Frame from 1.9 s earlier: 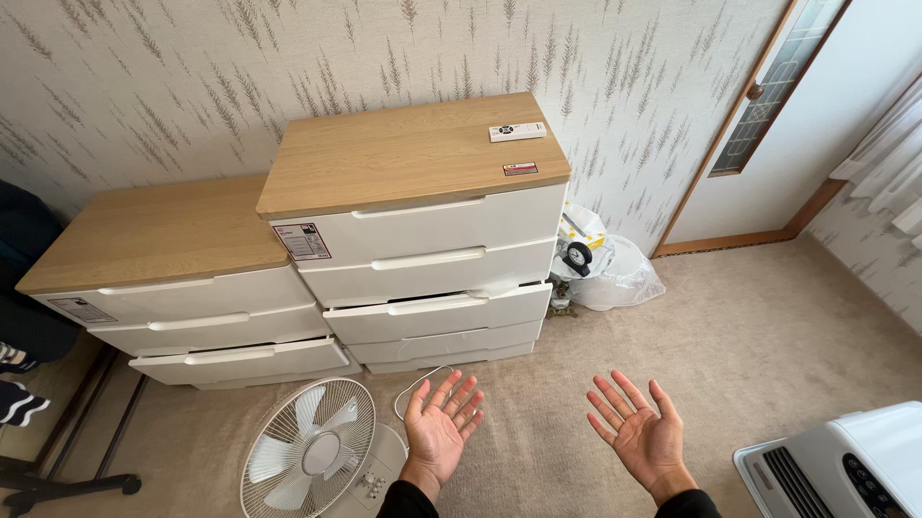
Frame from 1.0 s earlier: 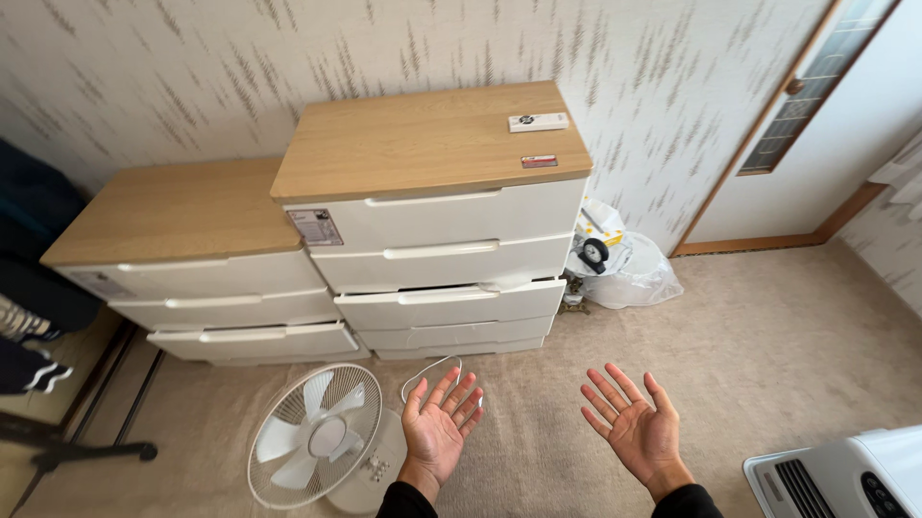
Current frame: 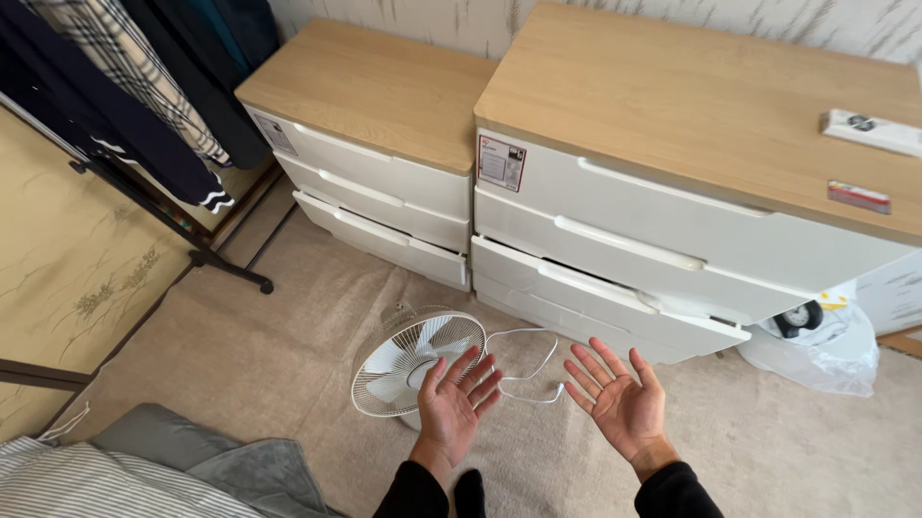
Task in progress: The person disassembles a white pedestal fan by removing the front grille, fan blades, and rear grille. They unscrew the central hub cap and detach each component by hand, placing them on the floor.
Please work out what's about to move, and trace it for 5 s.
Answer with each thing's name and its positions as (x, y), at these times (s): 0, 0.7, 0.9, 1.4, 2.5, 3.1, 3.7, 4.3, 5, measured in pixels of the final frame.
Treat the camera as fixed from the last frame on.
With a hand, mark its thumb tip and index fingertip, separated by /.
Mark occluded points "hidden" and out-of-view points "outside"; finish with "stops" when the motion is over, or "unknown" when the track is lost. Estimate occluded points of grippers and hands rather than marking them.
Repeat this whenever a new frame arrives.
left hand: (441, 356)/(480, 347) (485, 342)/(506, 337) (494, 368)/(511, 363) (480, 419)/(493, 411) (467, 433)/(472, 425) (436, 404)/(440, 398) (431, 388)/(435, 381) (381, 405)/(386, 387) (380, 415)/(374, 401)
right hand: (634, 351)/(589, 339) (591, 349)/(568, 339) (577, 374)/(558, 362) (555, 424)/(545, 411) (521, 442)/(516, 434) (487, 391)/(483, 389) (476, 375)/(473, 371) (496, 362)/(497, 355) (443, 404)/(442, 397)

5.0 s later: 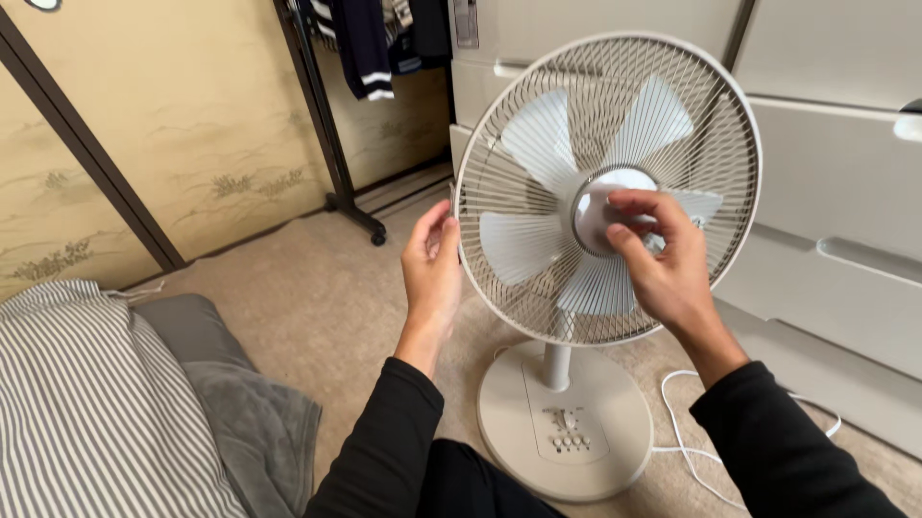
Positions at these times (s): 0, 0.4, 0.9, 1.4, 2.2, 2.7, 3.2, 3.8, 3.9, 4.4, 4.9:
white pedestal fan: (598, 223) (598, 223) (598, 223) (598, 223) (595, 240) (603, 248) (598, 234) (595, 237) (598, 238) (595, 250) (597, 253)
round wire front fan grille: (615, 207) (615, 207) (615, 207) (615, 207) (616, 239) (624, 250) (615, 232) (609, 237) (615, 236) (614, 249) (627, 248)
left hand: (453, 218)/(450, 201) (462, 219)/(448, 198) (461, 214)/(454, 192) (466, 224)/(467, 204) (459, 249)/(455, 203) (472, 242)/(455, 229) (447, 247)/(443, 230) (464, 244)/(474, 228) (460, 236)/(476, 230) (506, 263)/(492, 242) (521, 267)/(516, 234)
right hand: (615, 227)/(616, 200) (581, 231)/(577, 201) (557, 216)/(552, 180) (550, 211)/(544, 187) (535, 246)/(529, 208) (486, 287)/(479, 194) (498, 260)/(493, 180) (483, 254)/(458, 175) (489, 261)/(464, 181) (499, 275)/(478, 217) (541, 273)/(504, 211)

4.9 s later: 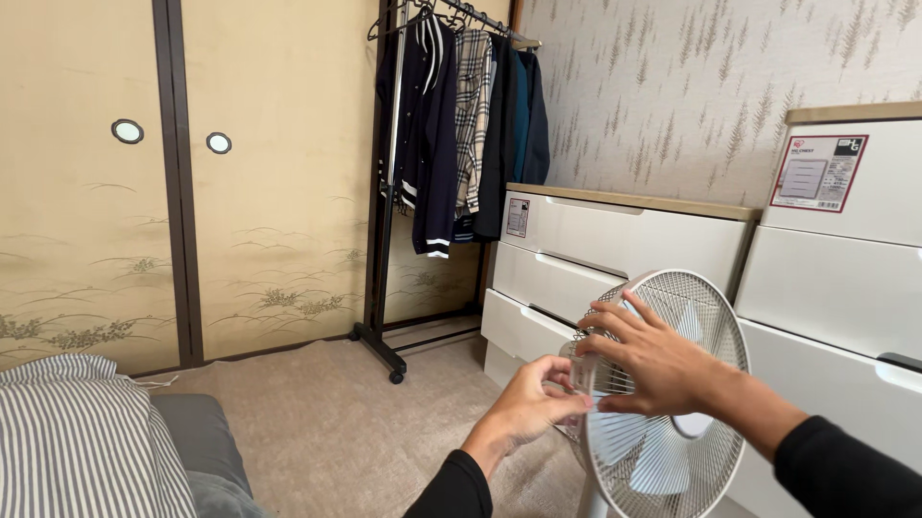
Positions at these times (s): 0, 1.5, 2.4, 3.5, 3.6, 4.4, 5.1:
white pedestal fan: (648, 403) (656, 406) (673, 404) (655, 395) (652, 395) (654, 390) (641, 388)
round wire front fan grille: (683, 403) (685, 404) (695, 406) (662, 402) (660, 402) (665, 396) (648, 394)
left hand: (589, 402)/(579, 373) (598, 423)/(578, 410) (614, 376)/(584, 340) (636, 271)/(587, 277) (637, 272)/(588, 277) (636, 258)/(597, 270) (613, 256)/(586, 269)
right hand: (605, 411)/(576, 351) (605, 398)/(584, 356) (619, 368)/(600, 305) (644, 279)/(666, 277) (648, 279)/(669, 276) (647, 253)/(644, 260) (669, 268)/(668, 271)

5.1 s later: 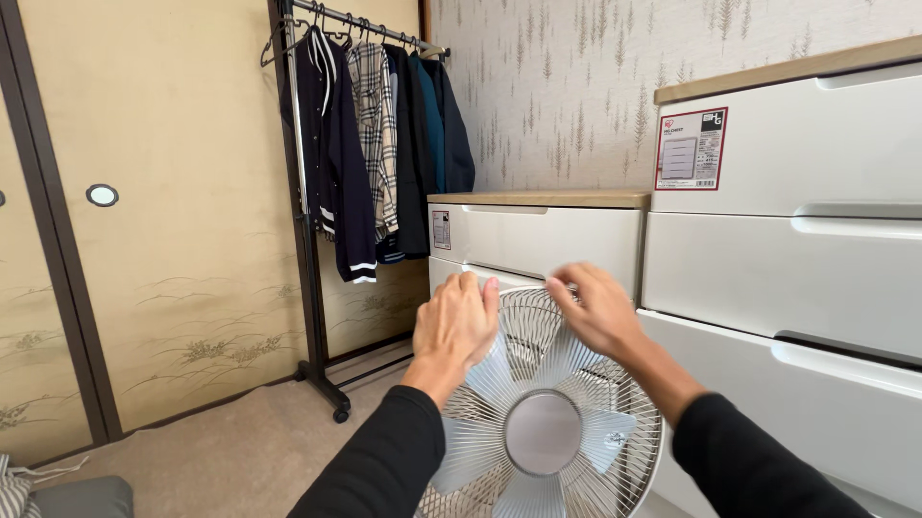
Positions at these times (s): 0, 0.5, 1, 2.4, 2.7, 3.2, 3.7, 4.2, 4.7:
white pedestal fan: (536, 424) (542, 427) (536, 427) (511, 419) (508, 421) (510, 456) (504, 452) (501, 445) (492, 455)
round wire front fan grille: (543, 430) (547, 433) (541, 435) (562, 427) (558, 420) (561, 447) (556, 448) (557, 443) (541, 455)
left hand: (490, 283)/(470, 298) (503, 281)/(489, 293) (511, 275)/(493, 292) (484, 348)/(493, 332) (486, 332)/(495, 317) (475, 342)/(502, 367) (459, 352)/(489, 379) (455, 351)/(479, 380) (498, 323)/(497, 324)
right hand: (554, 286)/(560, 287) (667, 384)/(636, 404) (670, 386)/(642, 393) (501, 319)/(517, 320) (481, 359)/(491, 338) (474, 487)/(449, 433) (497, 488)/(454, 420) (496, 477)/(459, 423) (477, 484)/(450, 438)

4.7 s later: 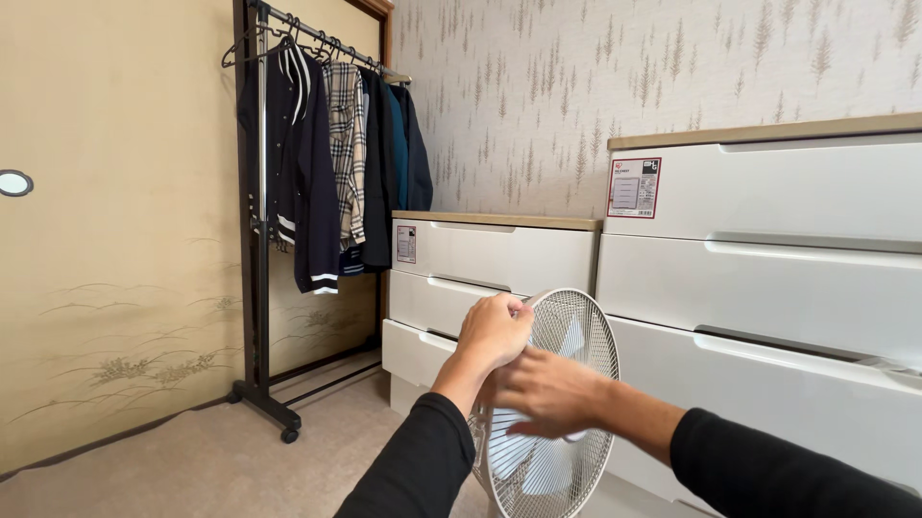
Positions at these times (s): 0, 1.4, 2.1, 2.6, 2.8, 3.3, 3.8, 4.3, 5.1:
white pedestal fan: (536, 407) (544, 401) (544, 404) (525, 385) (531, 389) (543, 390) stops
round wire front fan grille: (566, 410) (571, 404) (580, 406) (579, 427) (563, 465) (591, 470) (618, 426) (640, 420) (638, 429)
left hand: (528, 307)/(519, 310) (496, 377)/(485, 372) (494, 411)/(494, 387) (481, 409)/(480, 393) (490, 413)/(483, 394) (525, 418)/(515, 394) (618, 368)/(605, 354) (641, 475)/(619, 447) (708, 483)/(684, 459)
right hand: (515, 437)/(489, 402) (507, 367)/(496, 344) (531, 371)/(509, 358) (570, 381)/(550, 362) (576, 400)/(563, 378) (593, 359)/(584, 342) (615, 338)/(631, 314) (632, 408)/(656, 375) (674, 415)/(693, 377)

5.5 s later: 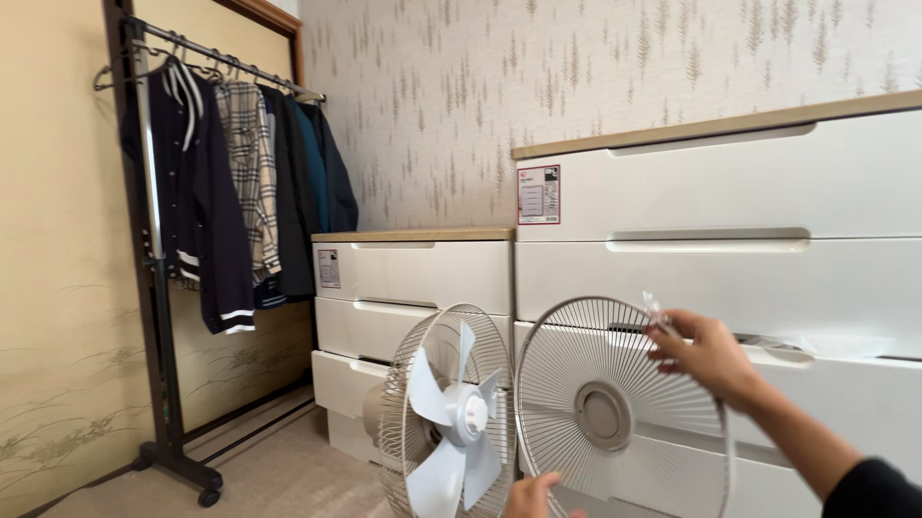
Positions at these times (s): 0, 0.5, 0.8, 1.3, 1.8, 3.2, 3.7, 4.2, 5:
round wire front fan grille: (604, 417) (615, 401) (616, 410) (716, 459) outside outside outside outside hidden
left hand: (583, 508)/(554, 473) (492, 429)/(502, 421) (492, 418)/(498, 396) (579, 428)/(574, 423) outside outside outside outside outside
right hand: (651, 332)/(645, 328) (735, 327)/(721, 316) (748, 357)/(736, 344) (837, 367)/(839, 355) outside outside outside outside outside

